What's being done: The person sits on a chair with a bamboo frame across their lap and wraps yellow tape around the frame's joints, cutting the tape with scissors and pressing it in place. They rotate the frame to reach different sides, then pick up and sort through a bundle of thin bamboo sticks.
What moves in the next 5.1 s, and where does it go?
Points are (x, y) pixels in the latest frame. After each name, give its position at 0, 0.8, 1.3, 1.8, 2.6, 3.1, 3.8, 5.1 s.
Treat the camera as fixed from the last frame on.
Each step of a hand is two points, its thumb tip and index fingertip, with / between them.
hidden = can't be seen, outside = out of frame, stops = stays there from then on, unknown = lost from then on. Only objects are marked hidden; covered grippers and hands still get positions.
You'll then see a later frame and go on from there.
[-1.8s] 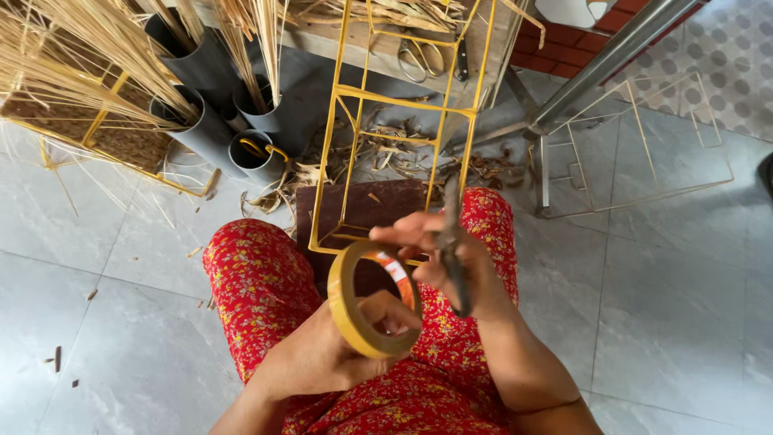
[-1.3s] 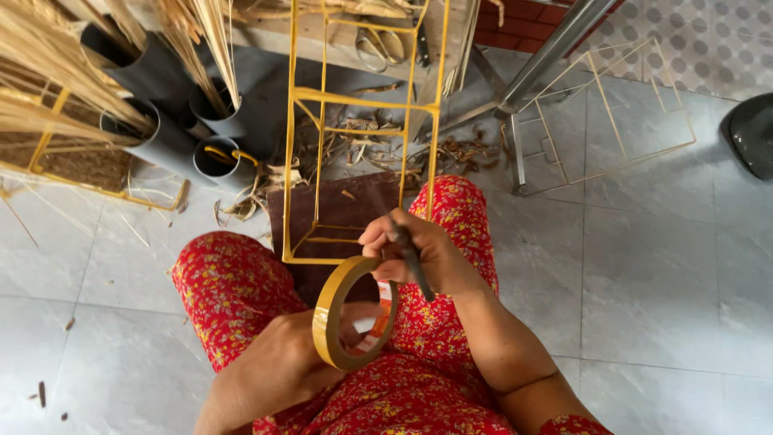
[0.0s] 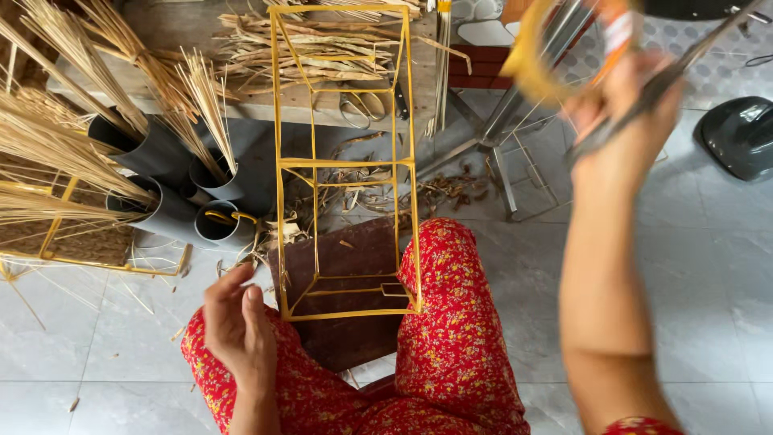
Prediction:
yellow tape roll: (570, 42) (640, 9) hidden hidden hidden hidden hidden hidden
dark metal scissors: (658, 87) (664, 35) hidden hidden hidden hidden hidden hidden
yellow taped box frame: (345, 163) (348, 164) (346, 164) (354, 171) (349, 220) (345, 252) (335, 288) (359, 224)
left hand: (252, 286)/(241, 268) (280, 281)/(285, 266) (286, 278)/(292, 266) (308, 284)/(318, 275) (291, 366)/(289, 349) (283, 399)/(291, 374) (291, 392)/(290, 360) (285, 303)/(294, 321)
right hand: (624, 59)/(634, 62) outside unknown

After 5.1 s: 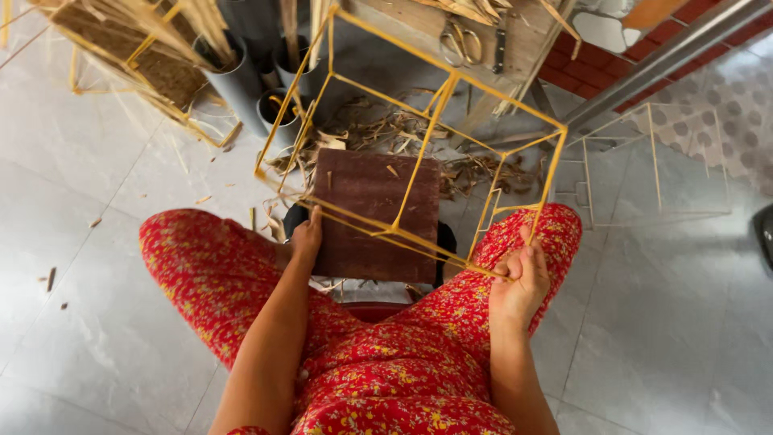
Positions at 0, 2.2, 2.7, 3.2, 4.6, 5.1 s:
yellow taped box frame: (417, 151) (387, 168) (389, 169) (387, 170) (383, 155) (382, 152)
left hand: (319, 200)/(317, 222) (378, 232)/(380, 228) (378, 233)/(378, 229) (372, 229)/(373, 217) outside outside

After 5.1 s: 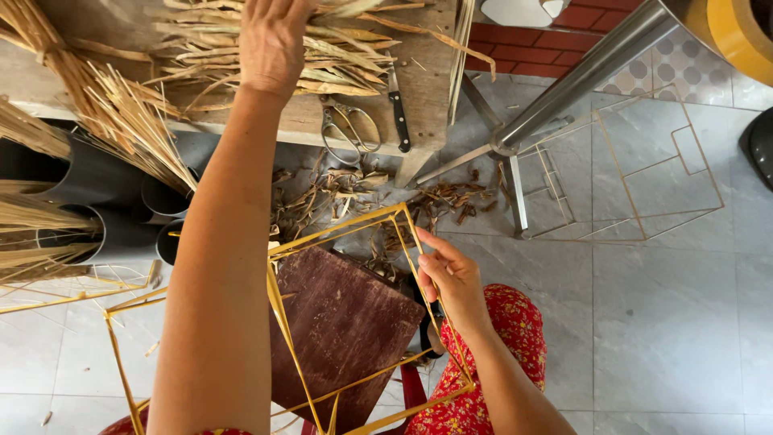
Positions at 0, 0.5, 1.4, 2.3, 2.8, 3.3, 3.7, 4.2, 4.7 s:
yellow taped box frame: (292, 332) (292, 332) (295, 331) (295, 331) (295, 331) (295, 331) (314, 333) (325, 344) (329, 351)
flat dried fiber strip: hidden (224, 56) (452, 335) outside outside (453, 405) (442, 392) (443, 414) (445, 421)
left hand: (300, 18)/(310, 10) (304, 10)/(309, 2) (365, 366)/(358, 360) outside outside outside outside outside outside
right hand: (421, 259)/(415, 233) (422, 259)/(417, 232) (524, 306)/(501, 303) (667, 432)/(630, 419) outside (453, 408)/(439, 388) (439, 396)/(431, 384) (439, 419)/(433, 401) (441, 422)/(436, 419)

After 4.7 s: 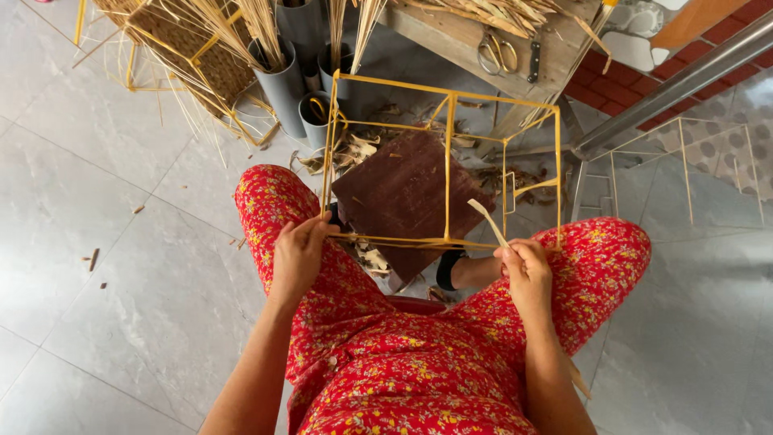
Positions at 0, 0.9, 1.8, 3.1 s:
yellow taped box frame: (444, 169) (442, 175) (441, 185) (438, 200)
flat dried fiber strip: (510, 251) (497, 246) (476, 246) (469, 261)
left hand: (324, 220)/(330, 216) (343, 233)/(331, 222) (324, 213)/(318, 206) unknown
right hand: (507, 250)/(501, 252) (494, 245)/(485, 248) (476, 249)/(467, 255) (475, 266)/(464, 270)

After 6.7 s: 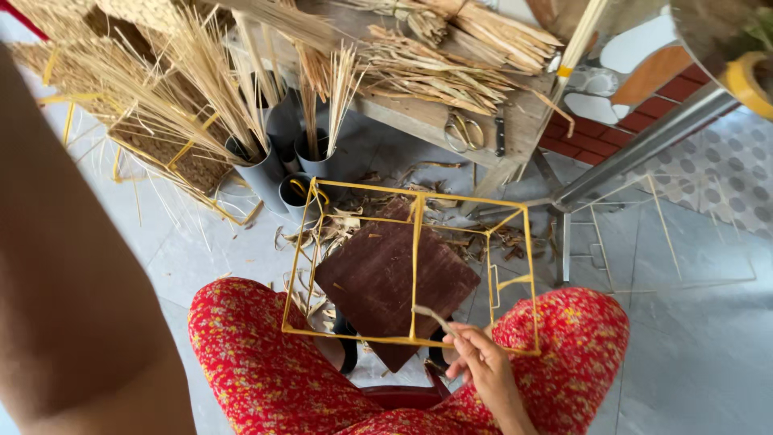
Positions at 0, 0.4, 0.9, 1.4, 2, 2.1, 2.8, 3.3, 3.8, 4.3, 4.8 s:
flat dried fiber strip: (453, 332) (546, 360) (570, 426) (569, 392) (697, 316) (691, 300) (722, 344) (617, 381) (618, 394) (619, 413) outside
tied bundle of thin bamboo sticks: (272, 14) (300, 160) (444, 340) (524, 332) (450, 275) (448, 273) (444, 285) (447, 283) (440, 290) (445, 318) (448, 323)
thin bare wire frame: (658, 236) (658, 236) (658, 236) (658, 236) (657, 248) (654, 253) (747, 313) (598, 306) (599, 291) stops
single thin bamboo stick: hidden (416, 185) hidden hidden (444, 227) (457, 222) (453, 226) (469, 214) (456, 222) (463, 247) (472, 245)
left hand: outside/(43, 6) (40, 124)/(93, 158) (278, 314)/(308, 332) (404, 413)/(408, 355) (427, 325)/(426, 337) (427, 326)/(425, 338) (433, 324)/(434, 336) (433, 319)/(428, 338) (429, 318)/(430, 333) (440, 337)/(443, 351) (439, 346)/(445, 352)
right hand: (462, 341)/(451, 331) (497, 362)/(487, 329) (563, 347)/(533, 324) (541, 307)/(525, 318) (699, 275)/(691, 270) (692, 267)/(698, 262) (718, 358)/(717, 355) (629, 399)/(624, 380) (599, 364)/(603, 352) (581, 357)/(606, 333) (533, 356)/(538, 327)

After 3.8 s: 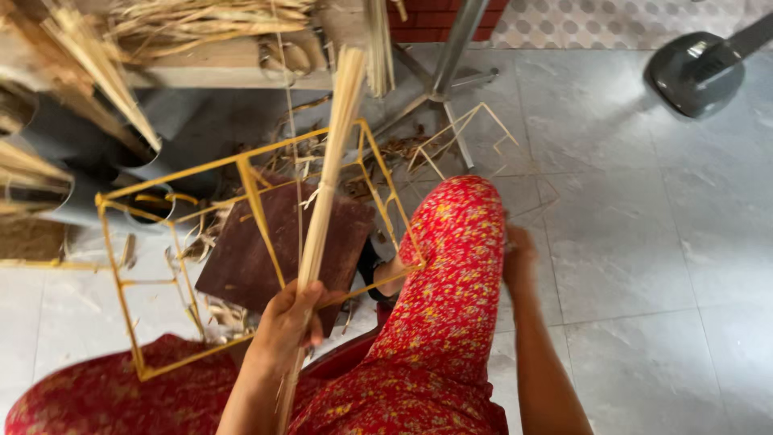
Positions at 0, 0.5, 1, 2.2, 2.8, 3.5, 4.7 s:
flat dried fiber strip: (516, 260) (510, 281) (501, 314) (326, 265) (309, 287) stops
tied bundle of thin bamboo sticks: (314, 248) (331, 273) (331, 278) (206, 328) (266, 317) (281, 323) (149, 339)
single thin bamboo stick: (296, 169) (315, 193) (317, 188) (169, 267) (241, 236) (263, 227) (448, 224)
left hand: (312, 282)/(325, 293) (331, 295)/(345, 304) (328, 305)/(343, 306) (194, 333)/(226, 305) (260, 320)/(274, 308) (262, 327)/(307, 321) (148, 406)/(154, 387)
right hand: (502, 237)/(503, 224) (457, 250)/(466, 219) (427, 266)/(421, 236) (308, 227)/(302, 217) (308, 213)/(302, 203) (295, 304)/(276, 283) (560, 165)/(538, 169)

